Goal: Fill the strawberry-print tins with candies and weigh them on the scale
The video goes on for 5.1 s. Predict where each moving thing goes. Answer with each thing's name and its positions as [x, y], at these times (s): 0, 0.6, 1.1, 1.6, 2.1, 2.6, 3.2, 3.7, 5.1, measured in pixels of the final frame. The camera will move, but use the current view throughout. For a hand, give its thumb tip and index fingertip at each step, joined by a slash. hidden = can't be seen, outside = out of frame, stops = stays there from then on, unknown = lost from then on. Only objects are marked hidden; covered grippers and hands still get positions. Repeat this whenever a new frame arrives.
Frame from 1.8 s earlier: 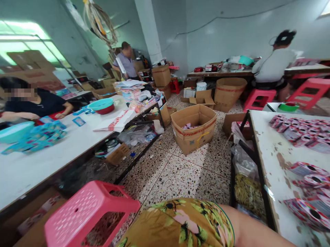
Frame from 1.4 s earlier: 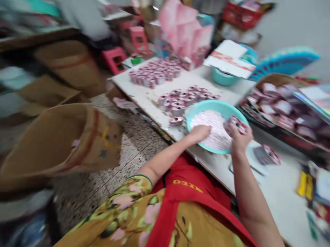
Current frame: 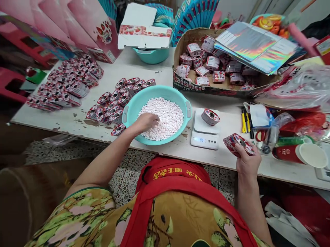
strawberry-print tin: [210, 117] [210, 117] [210, 117] [214, 110] [144, 62] [144, 73] stops
strawberry-print tin: [238, 144] [242, 137] [244, 139] [241, 134] [226, 121] [207, 102] [211, 118] [211, 118] [195, 113]
left hand: [157, 124]/[159, 124] [210, 114]/[208, 114] [217, 105]/[213, 107] [208, 109]/[209, 111] [144, 62]/[140, 66] [155, 82]/[153, 88] [160, 122]/[158, 122] [162, 123]/[158, 123] [185, 106]/[186, 106]
right hand: [236, 144]/[244, 141] [240, 137]/[246, 134] [242, 137]/[249, 135] [237, 131]/[245, 130] [220, 121]/[227, 117] [202, 110]/[208, 101] [220, 121]/[226, 114] [230, 123]/[230, 122] [188, 117]/[191, 110]

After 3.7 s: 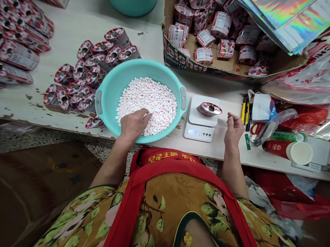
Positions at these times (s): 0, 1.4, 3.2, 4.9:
strawberry-print tin: [209, 109] [191, 109] [211, 82] hidden
left hand: [150, 115]/[146, 114] [177, 105]/[179, 104] [166, 106]/[158, 99] unknown
right hand: [230, 118]/[229, 114] [181, 115]/[186, 104] [210, 81]/[212, 72] unknown

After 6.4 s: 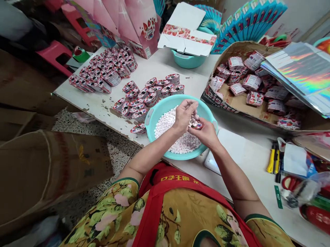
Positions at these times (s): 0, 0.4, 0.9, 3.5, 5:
strawberry-print tin: [196, 124] [196, 128] [199, 131] [234, 146] [234, 146]
strawberry-print tin: hidden hidden hidden [262, 91] [190, 125]
left hand: [201, 101]/[195, 105] [198, 98]/[194, 106] [193, 121]/[195, 118] [178, 110]/[178, 117] [191, 99]/[187, 108]
right hand: [189, 129]/[192, 126] [188, 132]/[190, 125] [191, 134]/[194, 127] [268, 95]/[268, 85] [183, 128]/[186, 122]

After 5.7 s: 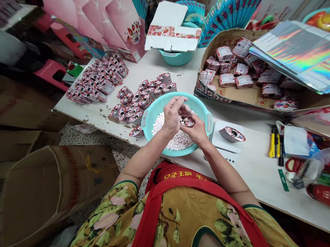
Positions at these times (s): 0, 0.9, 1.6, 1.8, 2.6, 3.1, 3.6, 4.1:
strawberry-print tin: [232, 134] hidden [185, 114] [192, 120] [264, 149] [263, 164] [262, 163] [266, 163]
strawberry-print tin: [187, 121] [281, 144] [233, 137] stops
left hand: [182, 93]/[185, 100] [243, 134]/[244, 133] [180, 101]/[186, 105] [190, 104]/[193, 110] [188, 121]/[186, 121] [237, 133]/[232, 134] [246, 140]/[242, 136] [238, 130]/[237, 129]
right hand: [177, 124]/[181, 116] [278, 142]/[294, 140] [230, 123]/[241, 114] [190, 121]/[196, 108] [251, 154]/[265, 144] [254, 165]/[266, 161] [254, 164]/[264, 161] [257, 163]/[269, 159]

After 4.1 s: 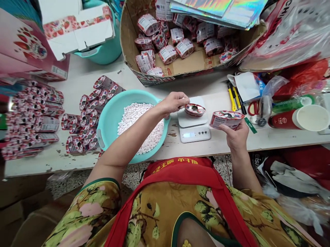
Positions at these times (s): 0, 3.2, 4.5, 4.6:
strawberry-print tin: [226, 120] [92, 58] [103, 88] [103, 88]
strawberry-print tin: hidden [225, 108] [130, 122] [129, 126]
left hand: [189, 102]/[188, 103] [105, 69]/[108, 73] [131, 118]/[132, 124] [115, 115]/[120, 120]
right hand: [218, 124]/[229, 115] [227, 112]/[237, 102] [140, 124]/[139, 113] [141, 128]/[137, 120]

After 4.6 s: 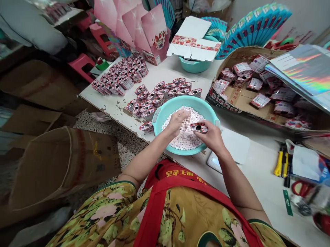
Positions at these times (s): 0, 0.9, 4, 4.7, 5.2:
strawberry-print tin: [199, 128] [196, 126] [240, 141] stops
left hand: [191, 113]/[187, 117] [197, 100]/[192, 112] [190, 94]/[193, 102] [197, 97]/[194, 107] [204, 100]/[199, 109]
right hand: [195, 132]/[195, 125] [190, 130]/[192, 124] [186, 126]/[188, 119] [189, 126]/[190, 119] [191, 126]/[193, 124]

